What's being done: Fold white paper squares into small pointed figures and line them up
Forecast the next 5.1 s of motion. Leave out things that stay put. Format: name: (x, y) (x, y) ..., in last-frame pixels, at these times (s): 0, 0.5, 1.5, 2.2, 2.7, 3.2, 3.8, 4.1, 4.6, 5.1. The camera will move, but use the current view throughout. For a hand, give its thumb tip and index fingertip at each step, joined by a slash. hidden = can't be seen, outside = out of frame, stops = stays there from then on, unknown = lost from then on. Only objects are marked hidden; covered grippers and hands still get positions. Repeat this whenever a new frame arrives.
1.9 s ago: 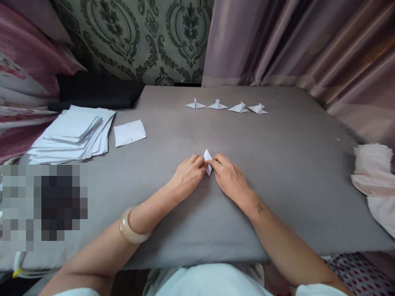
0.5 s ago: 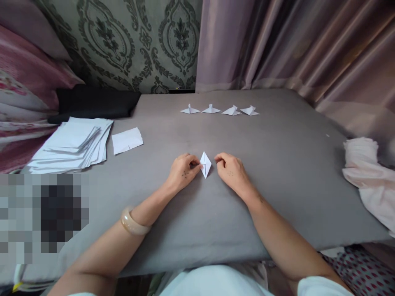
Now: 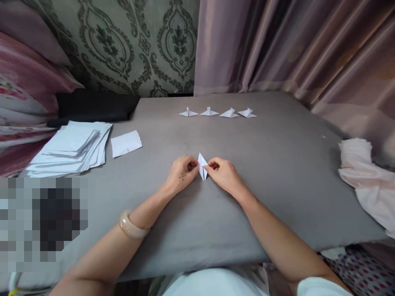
folded white paper figure: (202, 167) (202, 159) (201, 163) (200, 163) (202, 160) (199, 161) (198, 164) (199, 163) (199, 170) (201, 172)
left hand: (197, 167)/(198, 165) (196, 160)/(197, 157) (202, 165)/(200, 159) (201, 164)/(199, 162) (202, 162)/(196, 158) (197, 160)/(193, 162) (198, 162)/(192, 163) (198, 163)/(194, 157) (201, 170)/(202, 168) (205, 170)/(203, 172)
right hand: (206, 166)/(207, 167) (209, 160)/(208, 159) (204, 165)/(202, 164) (202, 167)/(198, 163) (203, 161)/(202, 161) (199, 165)/(200, 162) (203, 160)/(201, 162) (202, 162)/(202, 162) (204, 168)/(205, 169) (206, 165)/(205, 165)

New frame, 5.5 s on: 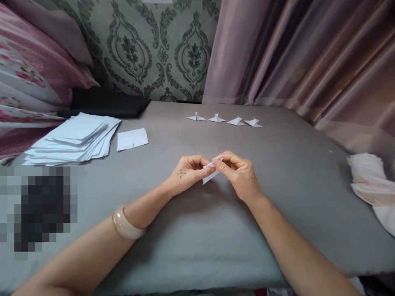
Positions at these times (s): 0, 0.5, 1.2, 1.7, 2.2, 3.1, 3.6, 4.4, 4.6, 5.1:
left hand: (216, 169)/(213, 172) (213, 165)/(209, 169) (204, 163)/(202, 164) (196, 169)/(204, 168) (201, 167)/(201, 170) (201, 166)/(200, 167) (201, 167)/(199, 168) (198, 174)/(203, 175) (198, 177)/(201, 176) (212, 175)/(205, 170)
right hand: (215, 162)/(215, 166) (220, 154)/(211, 161) (208, 165)/(211, 162) (213, 169)/(206, 169) (212, 168)/(209, 171) (210, 167)/(210, 170) (210, 167)/(211, 170) (212, 170)/(203, 168) (217, 173)/(206, 171) (220, 172)/(210, 170)

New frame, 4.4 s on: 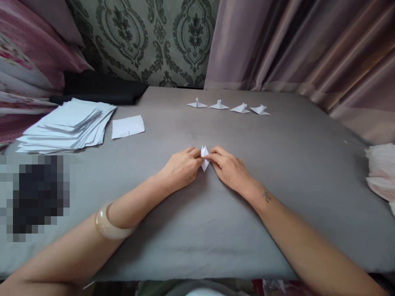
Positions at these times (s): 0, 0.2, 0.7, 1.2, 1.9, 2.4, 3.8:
folded white paper figure: (205, 159) (206, 159) (207, 158) (209, 155) (213, 152) (209, 161) (208, 156)
left hand: (197, 164)/(202, 165) (197, 168)/(200, 166) (211, 166)/(205, 160) (210, 157)/(203, 160) (210, 145)/(209, 154) (204, 156)/(201, 162) (204, 159)/(203, 162)
right hand: (212, 160)/(203, 158) (217, 164)/(206, 162) (221, 163)/(210, 160) (220, 158)/(212, 154) (215, 150)/(216, 153) (216, 159)/(211, 157) (214, 159)/(214, 164)

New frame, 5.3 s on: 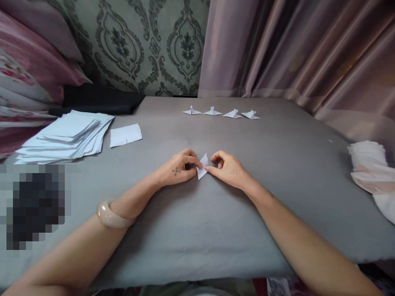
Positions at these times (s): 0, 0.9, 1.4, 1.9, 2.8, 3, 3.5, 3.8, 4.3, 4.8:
left hand: (196, 169)/(203, 171) (203, 166)/(203, 164) (200, 158)/(199, 161) (202, 157)/(198, 163) (192, 155)/(196, 151) (188, 155)/(195, 150) (204, 156)/(203, 152) (207, 154)/(207, 155) (208, 154)/(206, 159) (208, 154)/(209, 157)
right hand: (207, 168)/(212, 163) (207, 165)/(202, 166) (207, 159)/(206, 161) (206, 158)/(207, 161) (215, 159)/(210, 154) (213, 160)/(209, 155) (215, 158)/(212, 154) (213, 157)/(210, 154) (209, 148)/(208, 154) (209, 151)/(208, 155)

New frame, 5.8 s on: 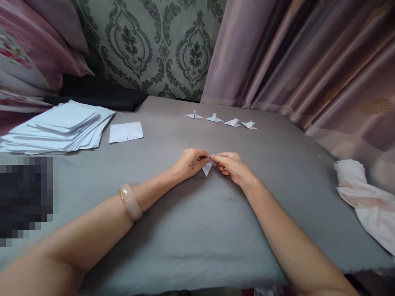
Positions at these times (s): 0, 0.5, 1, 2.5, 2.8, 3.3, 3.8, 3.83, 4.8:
left hand: (210, 159)/(210, 163) (210, 159)/(211, 162) (209, 159)/(211, 162) (210, 163)/(200, 164) (193, 156)/(201, 157) (201, 165)/(204, 168) (205, 165)/(207, 159) (204, 165)/(207, 159) (204, 162)/(205, 164)
right hand: (210, 158)/(212, 161) (213, 160)/(216, 161) (213, 160)/(217, 162) (218, 159)/(218, 163) (213, 169)/(212, 169) (223, 165)/(217, 160) (212, 164)/(208, 164) (212, 164)/(208, 163) (210, 160)/(210, 162)

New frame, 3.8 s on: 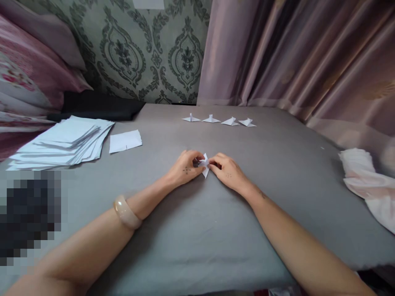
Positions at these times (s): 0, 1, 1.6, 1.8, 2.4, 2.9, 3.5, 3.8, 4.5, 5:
folded white paper figure: (205, 165) (206, 168) (207, 169) (207, 168) (207, 169) (207, 168) (207, 168) (208, 168) (191, 153) (189, 152)
left hand: (203, 167)/(205, 161) (203, 164)/(204, 166) (206, 165)/(207, 166) (206, 165)/(207, 167) (207, 164)/(207, 167) (207, 164)/(209, 166) (208, 164)/(209, 167) (207, 164)/(209, 167) (189, 150)/(189, 151) (187, 155)/(184, 155)
right hand: (211, 165)/(207, 165) (209, 162)/(208, 164) (208, 160)/(208, 166) (209, 162)/(210, 166) (207, 160)/(211, 165) (209, 163)/(213, 165) (209, 163)/(215, 167) (209, 162)/(216, 166) (215, 156)/(218, 162) (215, 159)/(217, 164)

